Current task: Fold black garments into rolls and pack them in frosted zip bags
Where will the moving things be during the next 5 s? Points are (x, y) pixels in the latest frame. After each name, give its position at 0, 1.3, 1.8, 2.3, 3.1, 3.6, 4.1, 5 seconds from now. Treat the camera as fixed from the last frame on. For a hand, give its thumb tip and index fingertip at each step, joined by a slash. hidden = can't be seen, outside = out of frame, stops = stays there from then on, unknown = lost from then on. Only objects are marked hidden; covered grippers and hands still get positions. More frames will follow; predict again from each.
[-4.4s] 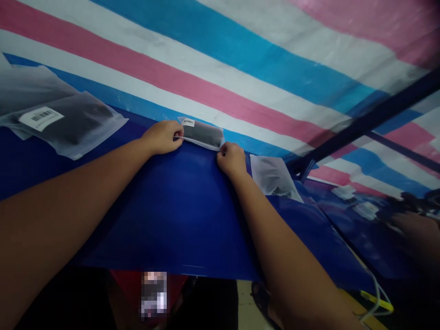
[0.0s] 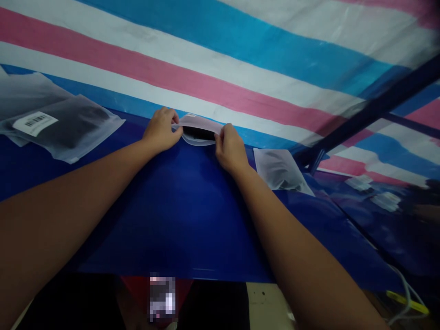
frosted zip bag with barcode label: (199, 129) (217, 140) (216, 138) (213, 133) (194, 133) (206, 163) (203, 165) (201, 163)
black garment with orange lettering: (199, 132) (217, 143) (215, 141) (215, 126) (235, 158) (254, 121) (225, 141) (234, 138)
left hand: (179, 128)/(178, 124) (207, 133)/(207, 139) (202, 118)/(191, 140) (200, 115)/(189, 137) (178, 115)/(166, 127) (203, 140)/(192, 148) (188, 142)/(183, 142) (195, 147)/(193, 147)
right hand: (218, 136)/(216, 136) (215, 128)/(206, 134) (213, 131)/(209, 131) (206, 131)/(209, 123) (231, 156)/(232, 158) (261, 111)/(249, 116) (226, 134)/(223, 135) (235, 131)/(233, 133)

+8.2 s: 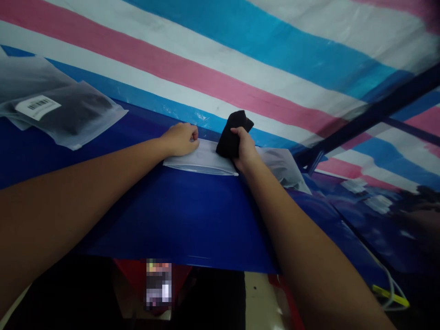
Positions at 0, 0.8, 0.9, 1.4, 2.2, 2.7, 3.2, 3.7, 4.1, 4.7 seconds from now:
frosted zip bag with barcode label: (202, 159) (202, 158) (202, 159) (200, 157) (185, 146) (167, 130) stops
black garment with orange lettering: (233, 134) (232, 134) (233, 135) (237, 136) (227, 129) (187, 160) (190, 177) (188, 168) (194, 165) (201, 177)
left hand: (198, 143)/(196, 142) (198, 143)/(196, 142) (198, 142)/(196, 142) (196, 142)/(194, 141) (210, 154)/(204, 151) (179, 129)/(178, 129) (183, 128)/(182, 127) (188, 105)/(188, 119) (195, 142)/(202, 128) (196, 150)/(205, 134)
right hand: (232, 129)/(231, 131) (231, 129)/(231, 131) (233, 128)/(232, 130) (239, 127)/(237, 130) (224, 129)/(223, 129) (197, 179)/(178, 154) (193, 179)/(182, 149) (204, 156)/(199, 134) (206, 144)/(213, 131) (213, 152)/(210, 134)

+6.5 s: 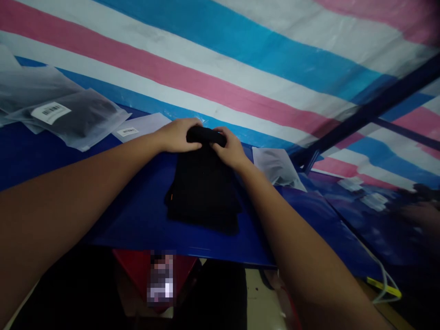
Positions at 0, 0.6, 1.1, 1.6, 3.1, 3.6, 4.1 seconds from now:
black garment with orange lettering: (203, 180) (204, 187) (204, 186) (205, 186) (205, 189) stops
left hand: (200, 143)/(204, 129) (197, 141)/(203, 131) (194, 141)/(206, 124) (197, 130)/(207, 122) stops
right hand: (213, 145)/(211, 132) (218, 145)/(218, 128) (216, 134)/(216, 129) (215, 139)/(211, 125) (168, 267)/(169, 251) (189, 240)/(189, 237) (178, 249)/(174, 240)

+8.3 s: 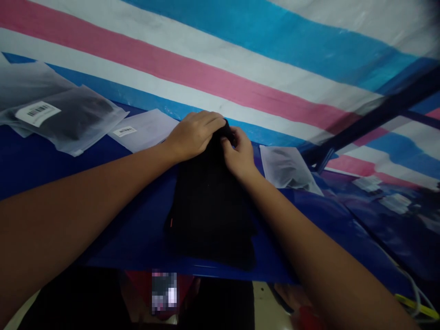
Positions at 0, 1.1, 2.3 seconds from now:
black garment with orange lettering: (210, 198) (209, 193) (202, 190)
left hand: (210, 131)/(227, 128) (203, 124)/(206, 113) (195, 132)/(194, 129)

